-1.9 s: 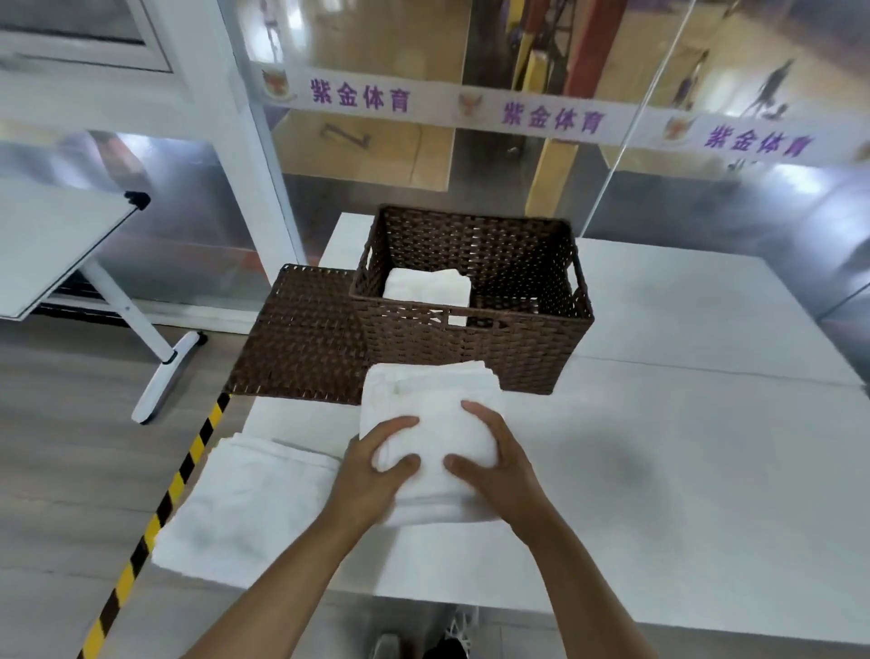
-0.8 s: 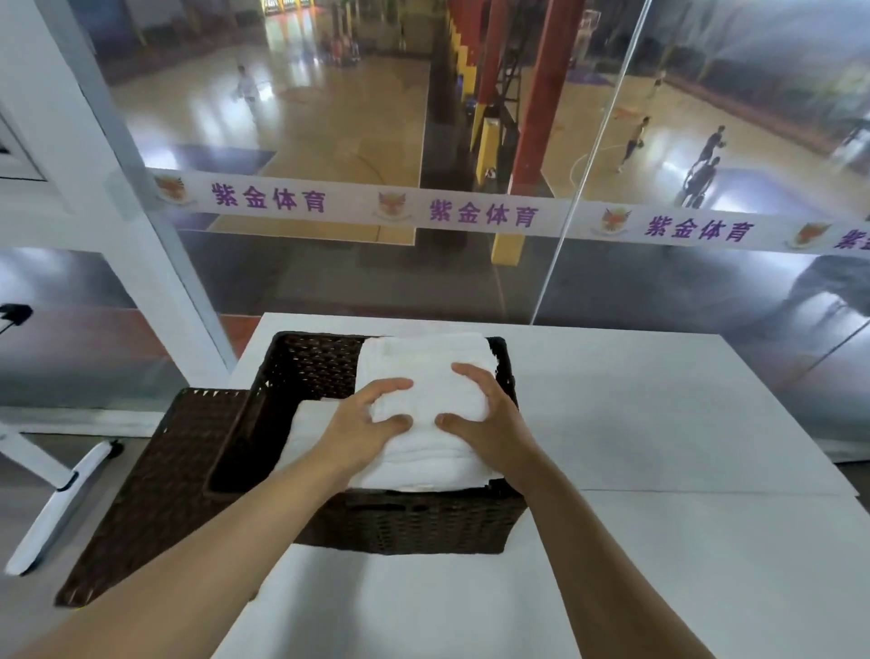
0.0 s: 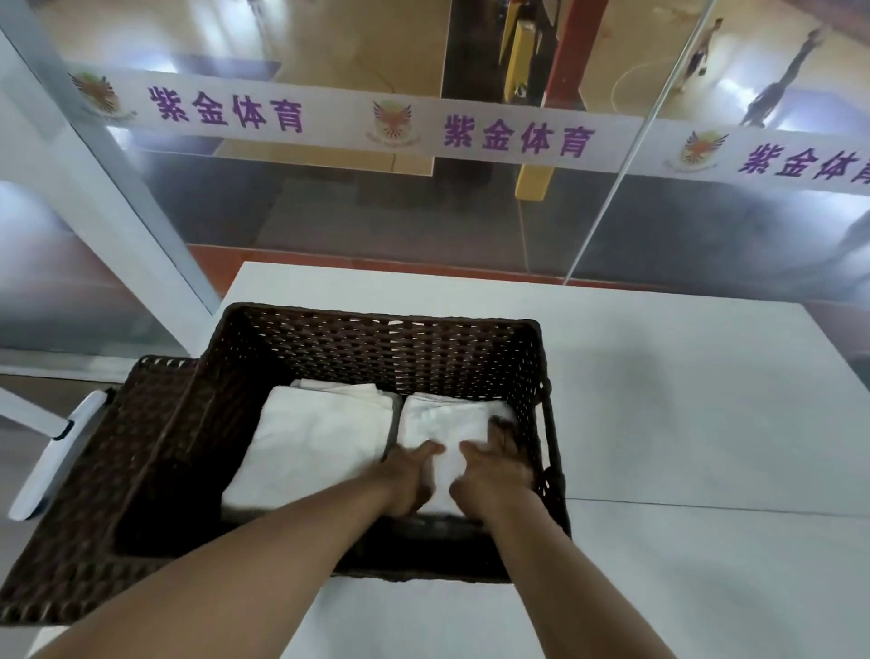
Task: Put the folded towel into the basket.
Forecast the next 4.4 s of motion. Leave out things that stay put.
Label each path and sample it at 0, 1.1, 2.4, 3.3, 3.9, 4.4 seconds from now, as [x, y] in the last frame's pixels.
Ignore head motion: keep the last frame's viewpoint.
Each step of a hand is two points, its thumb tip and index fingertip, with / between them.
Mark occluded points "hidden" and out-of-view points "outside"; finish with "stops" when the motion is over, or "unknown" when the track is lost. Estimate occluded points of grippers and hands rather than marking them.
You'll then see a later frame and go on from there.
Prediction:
left hand: [430, 483]/[444, 442] [247, 592]/[277, 529] outside outside outside outside
right hand: [460, 478]/[463, 429] [361, 560]/[375, 484] outside outside outside outside/[220, 644]

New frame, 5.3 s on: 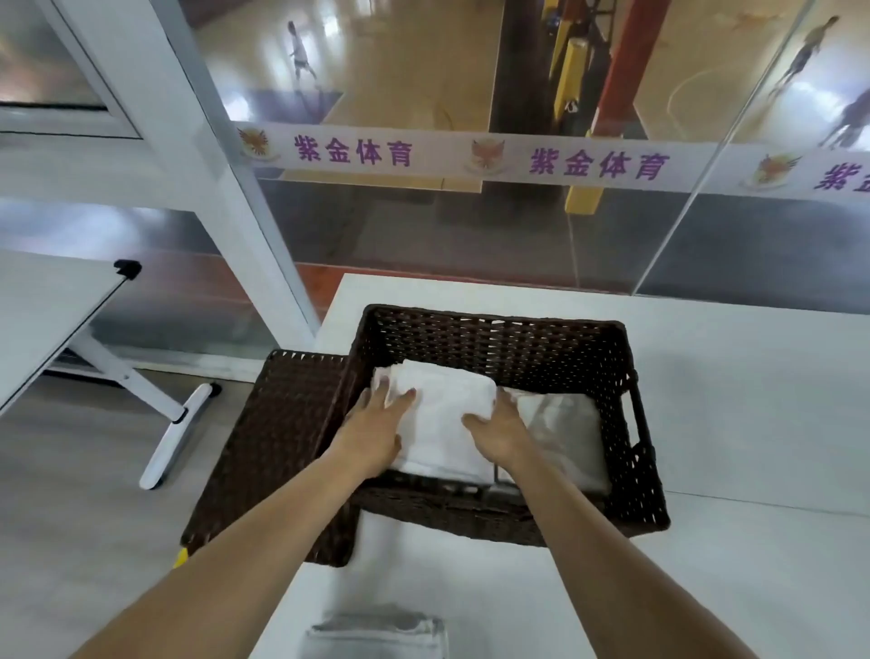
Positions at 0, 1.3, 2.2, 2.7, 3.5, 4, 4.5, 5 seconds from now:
folded white towel stack: [438, 419] [417, 415] stops
folded white towel stack: [377, 641] [377, 641] outside outside [469, 493] [545, 409] [565, 429] [560, 433]
left hand: [392, 432]/[408, 382] outside/[346, 623] outside outside [406, 607]/[394, 522] [523, 454]/[514, 404] [587, 490]/[560, 442] [537, 466]/[540, 446]
right hand: [466, 411]/[500, 386] [421, 647]/[424, 599] outside outside [521, 557]/[545, 491] [593, 414]/[592, 366] [585, 398]/[551, 382] [570, 411]/[553, 385]

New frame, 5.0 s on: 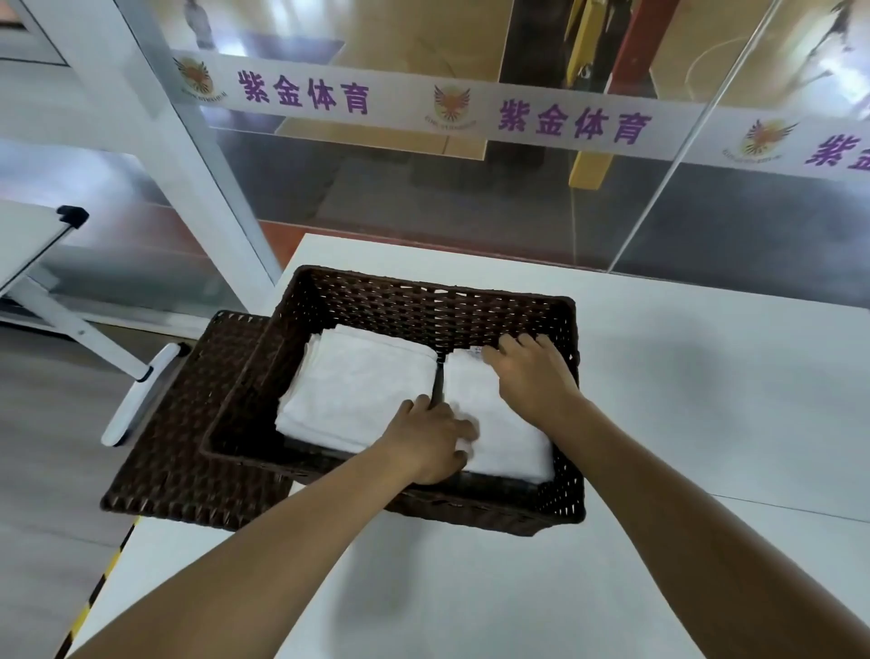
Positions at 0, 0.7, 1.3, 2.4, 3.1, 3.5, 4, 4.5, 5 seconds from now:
brown woven basket lid: [197, 419] [197, 419] [197, 419] [185, 482] [199, 633] [230, 651] outside outside [345, 649]
left hand: [464, 449]/[473, 426] [368, 416]/[379, 380] [163, 491]/[182, 454] [163, 645]/[186, 597] outside outside/[168, 636] outside outside outside
right hand: [510, 391]/[495, 363] [445, 398]/[449, 350] [268, 499]/[276, 453] outside/[248, 614] outside outside outside outside outside

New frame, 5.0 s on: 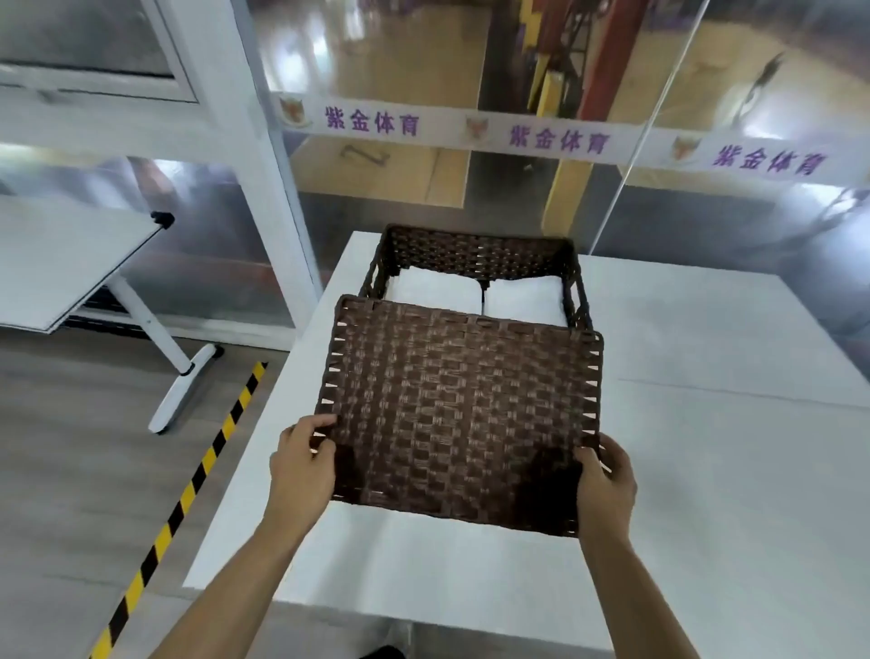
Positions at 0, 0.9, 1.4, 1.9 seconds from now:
brown woven basket lid: [461, 410] [479, 270] stops
left hand: [321, 439]/[338, 419] [370, 286]/[383, 278] [378, 285]/[385, 276] [388, 279]/[389, 265]
right hand: [580, 449]/[588, 434] [570, 284]/[577, 280] [556, 292]/[575, 284] [553, 289]/[573, 267]

